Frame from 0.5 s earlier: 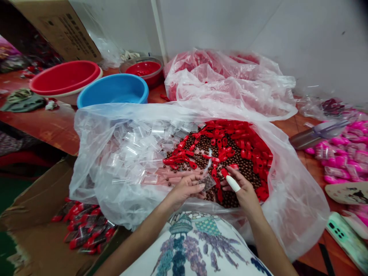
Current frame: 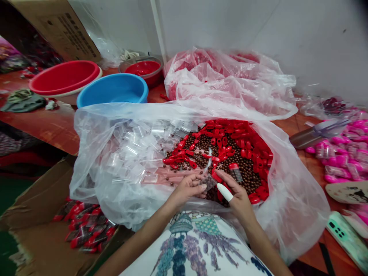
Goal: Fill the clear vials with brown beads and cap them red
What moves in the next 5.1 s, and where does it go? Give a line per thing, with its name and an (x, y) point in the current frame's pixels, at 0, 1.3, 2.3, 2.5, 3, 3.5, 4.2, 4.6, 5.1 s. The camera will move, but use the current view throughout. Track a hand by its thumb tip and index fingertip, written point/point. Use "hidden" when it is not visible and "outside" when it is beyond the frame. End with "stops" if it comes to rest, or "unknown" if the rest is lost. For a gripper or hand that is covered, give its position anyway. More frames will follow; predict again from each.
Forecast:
clear plastic vial: (209, 182) (209, 189) (208, 195) (210, 196) (228, 181) (241, 177) (240, 171) stops
red vial cap: (217, 176) (213, 180) (211, 184) (212, 186) (233, 171) (245, 167) (242, 163) stops
clear plastic vial: hidden hidden hidden hidden hidden (153, 164) (189, 182) (205, 188) (211, 191)
left hand: (207, 186)/(205, 182) (206, 174)/(215, 180) (205, 173)/(215, 172) (211, 178)/(214, 172) (187, 171)/(191, 167) (152, 170)/(157, 165) (192, 183)/(192, 180) (205, 188)/(203, 185) (211, 192)/(211, 186)
right hand: (219, 186)/(217, 173) (207, 197)/(215, 173) (210, 202)/(212, 177) (212, 199)/(211, 180) (224, 187)/(233, 170) (235, 181)/(234, 167) (228, 195)/(217, 182) (230, 197)/(218, 183) (228, 192)/(220, 183)

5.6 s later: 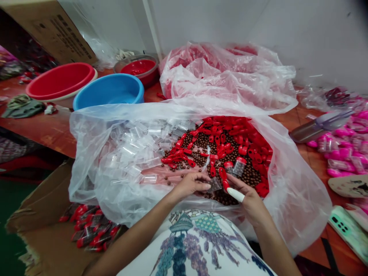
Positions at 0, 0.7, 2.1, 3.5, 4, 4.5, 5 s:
clear plastic vial: (214, 184) (208, 178) (199, 184) (197, 188) (203, 191) (203, 193) (248, 167)
red vial cap: (223, 177) (223, 174) (203, 176) (202, 180) (206, 181) (205, 182) (254, 158)
left hand: (211, 187)/(210, 181) (208, 182)/(209, 172) (197, 171)/(203, 169) (198, 172)/(206, 168) unknown
right hand: (228, 189)/(227, 174) (230, 184)/(226, 171) (213, 193)/(210, 173) (215, 192)/(213, 190) (204, 199)/(204, 176) (204, 197)/(200, 180) (243, 171)/(247, 155)

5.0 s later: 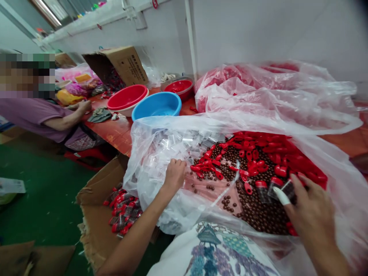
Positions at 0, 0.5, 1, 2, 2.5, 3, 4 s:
clear plastic vial: (183, 164) (213, 199) (217, 193) hidden hidden hidden (256, 206)
left hand: (186, 170)/(187, 168) (219, 206)/(221, 194) (216, 197)/(224, 188) unknown
right hand: (282, 194)/(288, 176) (222, 205)/(215, 194) (268, 186)/(270, 171) (286, 213)/(283, 206) unknown

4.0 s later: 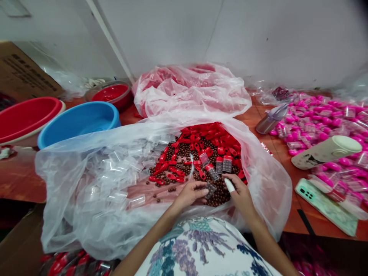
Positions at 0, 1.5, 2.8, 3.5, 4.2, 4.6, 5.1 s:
clear plastic vial: (209, 189) (188, 184) (188, 193) (194, 197) (233, 167) stops
red vial cap: hidden (198, 178) (189, 184) (194, 188) (236, 160) stops
clear plastic vial: hidden hidden hidden hidden hidden (142, 173) (168, 187)
left hand: (209, 191)/(209, 186) (192, 189)/(193, 182) (183, 179)/(191, 174) (190, 181)/(196, 178) (144, 179)/(145, 172) (145, 177)/(148, 169) (167, 186)/(166, 181)
right hand: (228, 183)/(222, 176) (203, 179)/(203, 171) (200, 193)/(200, 183) (195, 202)/(192, 182) (231, 173)/(239, 154) (201, 186)/(186, 181) (192, 174)/(186, 168)

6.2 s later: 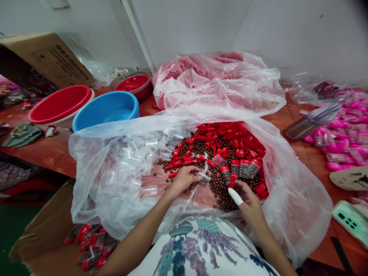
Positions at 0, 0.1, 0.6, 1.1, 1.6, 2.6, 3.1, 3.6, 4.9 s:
clear plastic vial: (204, 178) (206, 181) (217, 193) (221, 196) (211, 180) (209, 187) (208, 194) stops
red vial cap: (232, 180) (232, 180) (238, 182) (241, 179) (229, 178) (215, 178) (209, 185) stops
left hand: (203, 178)/(202, 173) (205, 180)/(205, 173) (215, 193)/(218, 187) (219, 195)/(217, 188) (212, 190)/(212, 176) (214, 195)/(215, 183) (206, 178)/(214, 180) (203, 177)/(214, 176) (204, 181)/(214, 194)
right hand: (231, 192)/(232, 182) (232, 192)/(232, 182) (236, 192)/(236, 183) (237, 192)/(240, 183) (232, 192)/(231, 173) (214, 197)/(216, 178) (209, 204)/(211, 181) (221, 189)/(220, 175) (221, 186)/(216, 181)

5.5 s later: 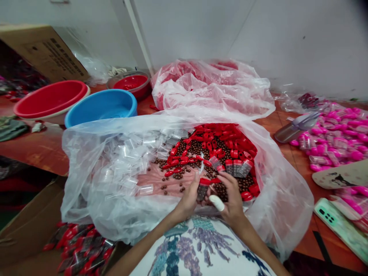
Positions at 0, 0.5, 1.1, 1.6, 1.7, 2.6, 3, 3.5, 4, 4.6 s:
clear plastic vial: (202, 192) (204, 196) (204, 196) (207, 196) (206, 198) (233, 163) stops
red vial cap: (205, 182) (207, 185) (206, 187) (209, 187) (208, 189) (233, 155) stops
clear plastic vial: hidden hidden hidden hidden hidden (211, 168) (216, 196) (230, 197) (228, 191) (204, 189)
right hand: (218, 192)/(219, 178) (203, 205)/(207, 179) (204, 205)/(207, 181) (205, 203)/(208, 181) (205, 205)/(207, 182) (247, 184)/(240, 170) (259, 198)/(247, 180) (267, 204)/(253, 183) (242, 190)/(235, 180) (212, 188)/(207, 181)

